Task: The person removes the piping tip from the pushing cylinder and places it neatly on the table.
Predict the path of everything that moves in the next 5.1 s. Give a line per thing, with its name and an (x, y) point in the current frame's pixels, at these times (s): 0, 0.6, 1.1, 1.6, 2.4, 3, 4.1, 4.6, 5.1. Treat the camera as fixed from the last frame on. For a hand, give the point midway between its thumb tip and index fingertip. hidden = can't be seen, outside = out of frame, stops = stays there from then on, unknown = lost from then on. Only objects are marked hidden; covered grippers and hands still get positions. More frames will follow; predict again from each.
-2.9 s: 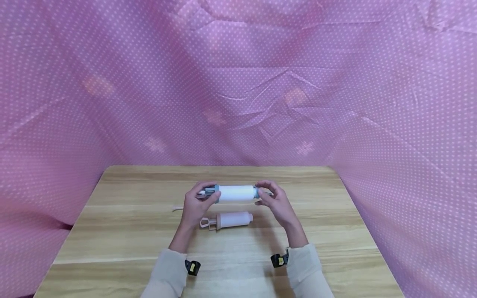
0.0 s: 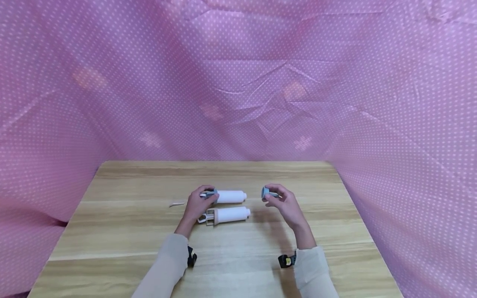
blue screw ring: (265, 194) (263, 193) (254, 191) (241, 194) stops
slender blue piping tip: (274, 195) (271, 194) (263, 191) (250, 195) (248, 197) (248, 194) (245, 195) (235, 195) (235, 195)
left hand: (213, 191) (213, 191) (219, 182) (237, 191) (235, 192) stops
right hand: (262, 191) (259, 191) (250, 190) (239, 195) (240, 198) (250, 194) (244, 195) stops

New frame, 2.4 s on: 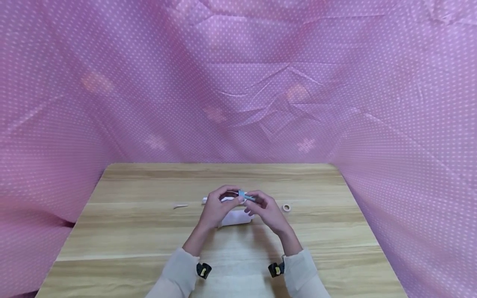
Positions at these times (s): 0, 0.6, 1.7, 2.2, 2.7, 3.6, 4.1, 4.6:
slender blue piping tip: (250, 198) (250, 195) (248, 197) (238, 196) stops
right hand: (242, 199) (253, 195) (247, 196) (245, 195) (246, 196) (241, 195) (242, 192) (239, 194)

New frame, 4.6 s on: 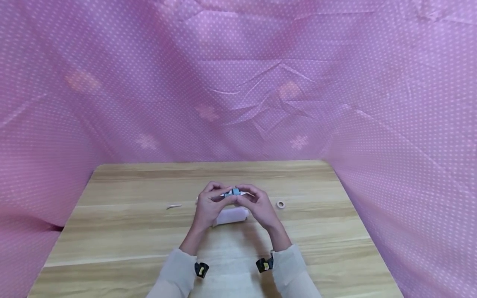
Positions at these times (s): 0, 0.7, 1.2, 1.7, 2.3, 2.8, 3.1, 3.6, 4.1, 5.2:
blue screw ring: (236, 191) (239, 191) (245, 190) (253, 191) (263, 189) (270, 187) (273, 189) (275, 190) (275, 192) (276, 195)
slender blue piping tip: (229, 194) (232, 196) (236, 194) (241, 192) (250, 189) (256, 187) (259, 186) (262, 189) (264, 192) (264, 193)
left hand: (230, 191) (234, 193) (236, 192) (238, 192) (246, 187) (250, 185) (254, 185) (257, 188) (259, 191) (257, 193)
right hand: (232, 193) (237, 191) (242, 189) (250, 190) (261, 187) (267, 186) (269, 187) (271, 188) (271, 189) (271, 192)

